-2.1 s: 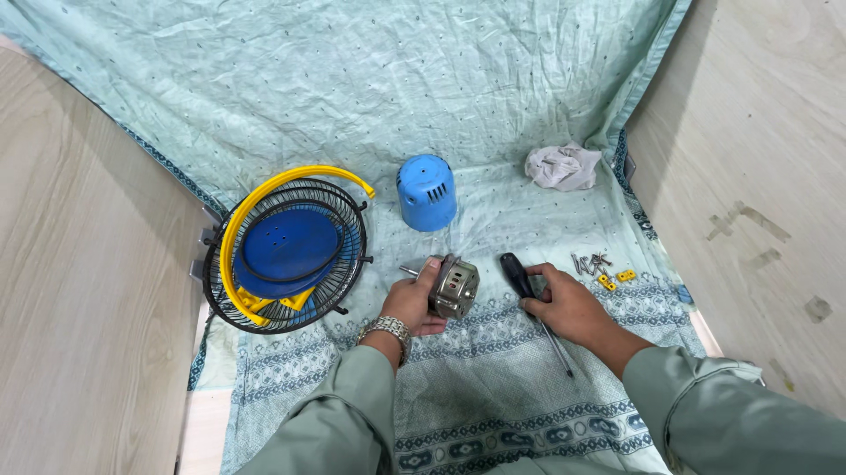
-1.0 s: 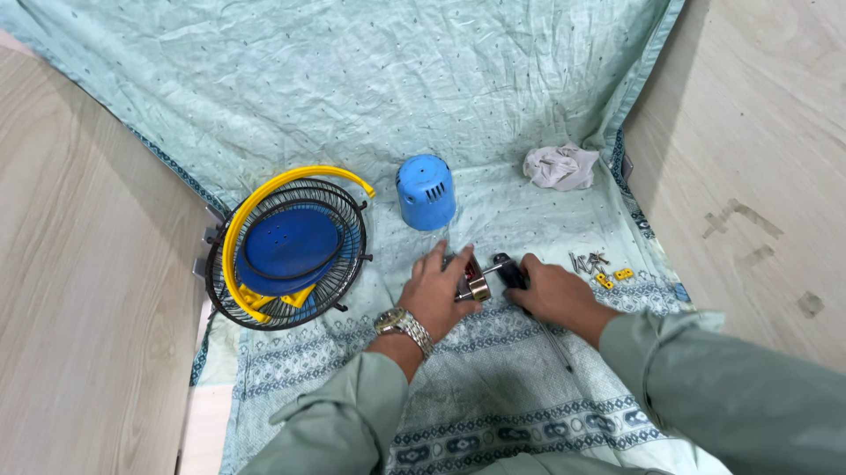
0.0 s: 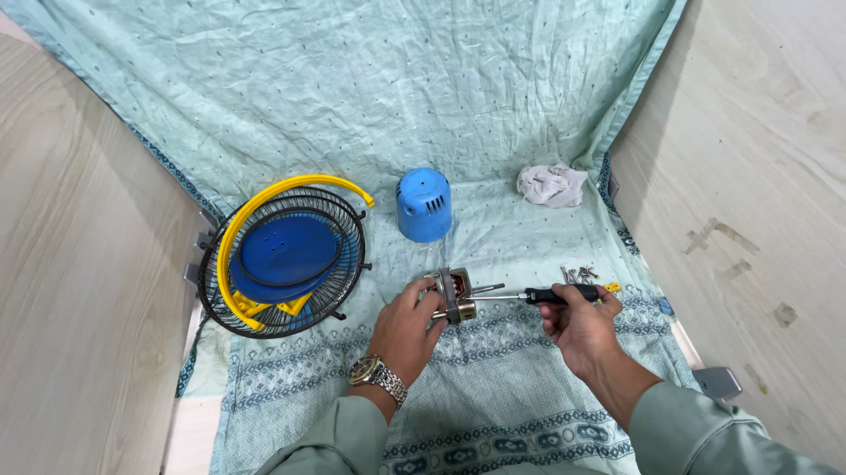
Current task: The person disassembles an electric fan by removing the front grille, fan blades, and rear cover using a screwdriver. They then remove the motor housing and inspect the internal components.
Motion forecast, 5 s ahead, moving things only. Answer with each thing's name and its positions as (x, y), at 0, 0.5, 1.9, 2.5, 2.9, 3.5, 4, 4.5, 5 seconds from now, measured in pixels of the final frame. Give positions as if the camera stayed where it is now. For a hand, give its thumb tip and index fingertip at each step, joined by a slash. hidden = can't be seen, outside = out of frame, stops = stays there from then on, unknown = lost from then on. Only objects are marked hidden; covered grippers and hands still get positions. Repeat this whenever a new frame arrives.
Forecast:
black-handled screwdriver: (539, 296) (536, 292) (537, 278) (537, 281) (534, 281) (533, 278) (534, 284) (531, 273) (532, 277)
right hand: (557, 286)/(591, 286) (554, 281)/(590, 275) (553, 267)/(591, 256) (557, 271)/(594, 258) (579, 243)/(591, 259) (581, 247)/(561, 241) (569, 248)/(554, 248) (580, 245)/(560, 232) (576, 253)/(560, 242)

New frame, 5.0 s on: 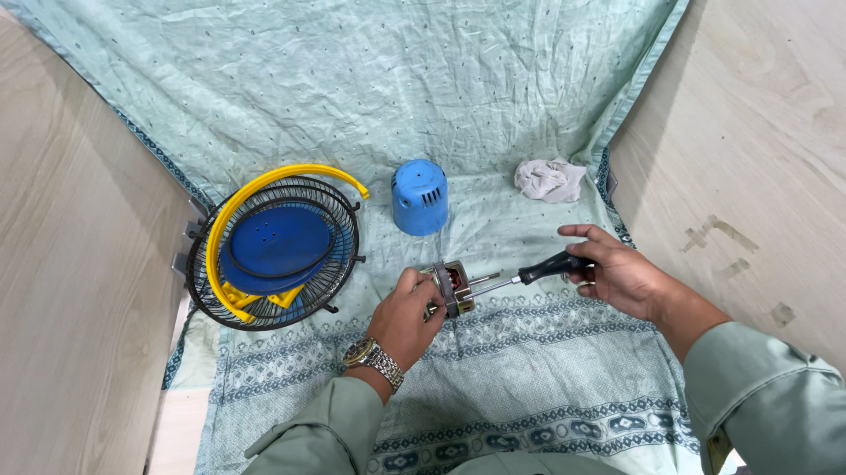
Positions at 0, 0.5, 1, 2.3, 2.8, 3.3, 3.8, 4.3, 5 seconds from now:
right hand: (576, 252)/(560, 241) (578, 245)/(562, 237) (574, 260)/(557, 244) (562, 254)/(554, 263) (564, 246)/(550, 257) (566, 247)/(551, 257) (566, 246)/(560, 248) (573, 245)/(555, 251) (571, 252)/(560, 239)

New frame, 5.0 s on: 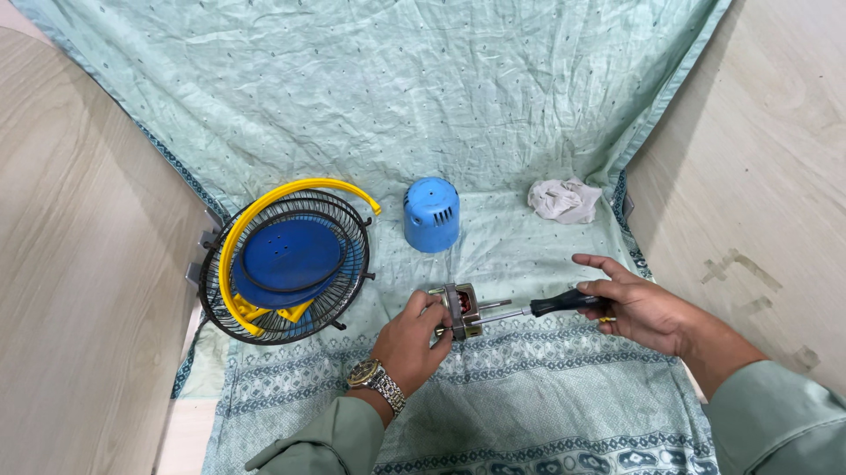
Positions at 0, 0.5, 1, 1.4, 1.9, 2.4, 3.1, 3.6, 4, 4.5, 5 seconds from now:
right hand: (585, 278)/(573, 263) (584, 284)/(572, 262) (578, 278)/(565, 268) (580, 279)/(566, 280) (584, 273)/(566, 277) (582, 276)/(566, 279) (583, 284)/(566, 265) (581, 290)/(563, 286) (582, 277)/(570, 286) (587, 287)/(570, 278) (585, 282)/(565, 290)

